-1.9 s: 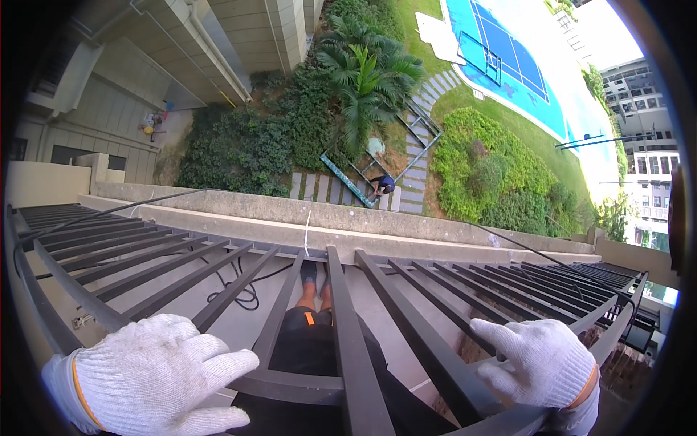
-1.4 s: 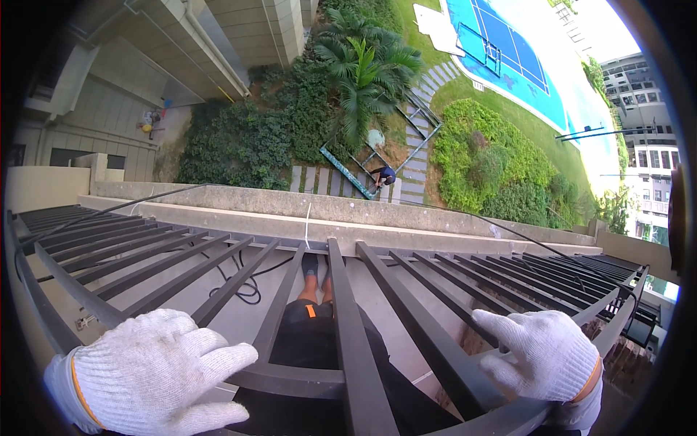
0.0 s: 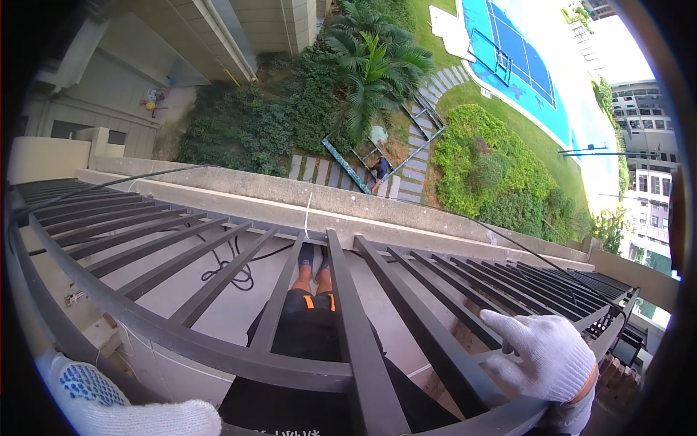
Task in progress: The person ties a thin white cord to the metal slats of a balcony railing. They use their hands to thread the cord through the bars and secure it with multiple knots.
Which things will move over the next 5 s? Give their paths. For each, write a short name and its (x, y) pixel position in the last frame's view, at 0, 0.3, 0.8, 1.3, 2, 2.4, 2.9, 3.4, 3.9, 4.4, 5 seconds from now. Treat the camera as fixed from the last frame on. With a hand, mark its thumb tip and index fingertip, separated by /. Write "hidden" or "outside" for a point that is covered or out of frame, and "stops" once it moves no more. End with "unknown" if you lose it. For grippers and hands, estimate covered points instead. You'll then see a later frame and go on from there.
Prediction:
left hand: outside/(269, 401) outside/(265, 408) outside/(256, 431) (245, 411)/(230, 395) (233, 380)/(233, 326) (234, 383)/(233, 328) (236, 382)/(235, 326) (244, 376)/(231, 333) (244, 375)/(230, 326) (229, 371)/(230, 317) (234, 369)/(233, 311)

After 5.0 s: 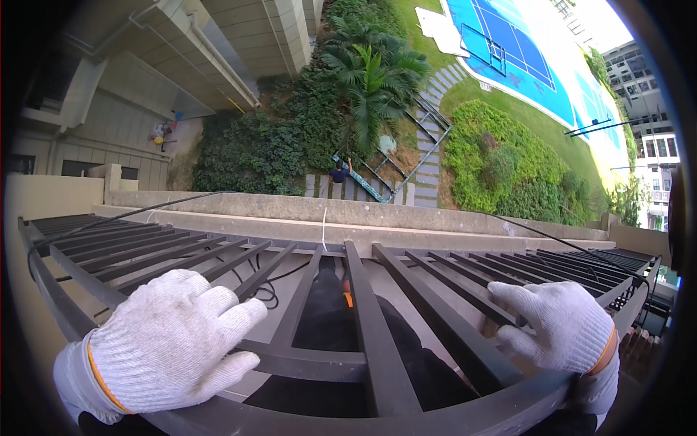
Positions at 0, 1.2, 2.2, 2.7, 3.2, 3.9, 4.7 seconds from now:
left hand: (252, 364)/(251, 310) (252, 363)/(252, 309) (248, 373)/(253, 312) (253, 368)/(245, 280) (255, 363)/(251, 284) (257, 362)/(251, 283) (259, 365)/(250, 291)

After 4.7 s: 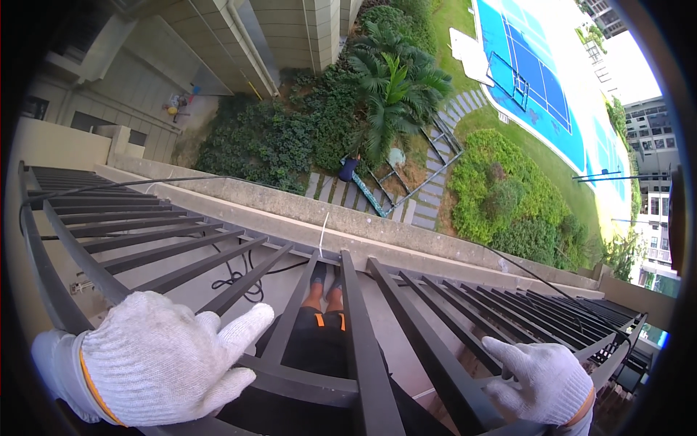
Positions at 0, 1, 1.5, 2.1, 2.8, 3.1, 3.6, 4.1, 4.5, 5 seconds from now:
left hand: (252, 384)/(250, 305) (243, 381)/(240, 314) (245, 379)/(239, 315) (250, 377)/(235, 316) (251, 378)/(239, 314) (250, 377)/(240, 316) (237, 377)/(242, 318) stops

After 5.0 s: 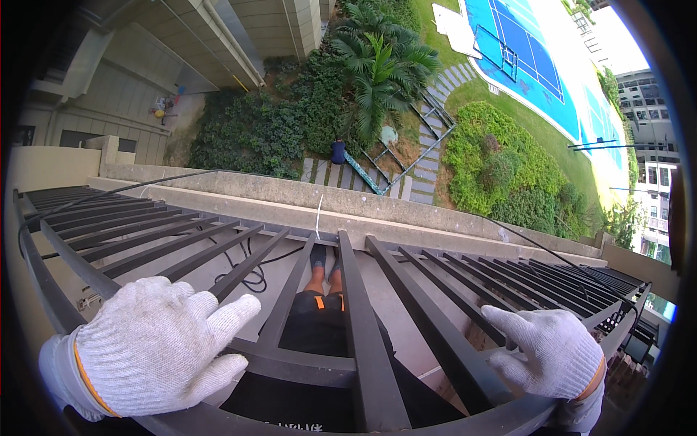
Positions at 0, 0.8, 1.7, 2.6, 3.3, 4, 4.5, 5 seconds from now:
left hand: (235, 365)/(235, 303) (236, 365)/(235, 302) (238, 357)/(236, 295) outside/(294, 396) outside/(202, 409) outside/(201, 410) outside/(225, 400) outside/(208, 406)
right hand: (490, 365)/(492, 310) (491, 366)/(491, 309) (485, 373)/(484, 313) (465, 425)/(452, 380) outside/(501, 414) outside/(504, 415) stops

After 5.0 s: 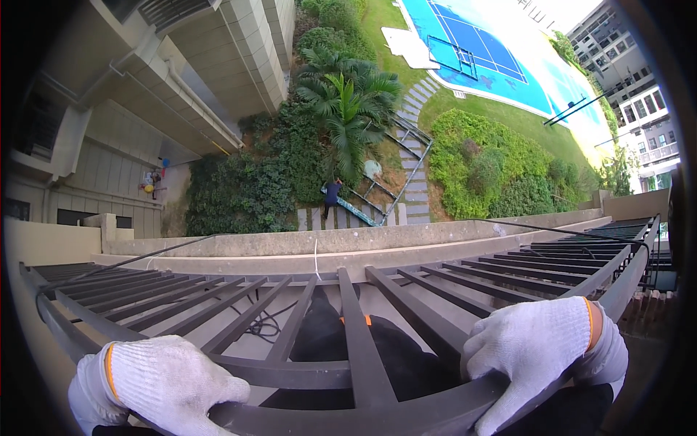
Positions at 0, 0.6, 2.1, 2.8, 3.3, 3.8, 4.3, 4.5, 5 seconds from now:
left hand: outside/(225, 409) outside/(224, 408) outside/(237, 406) stops

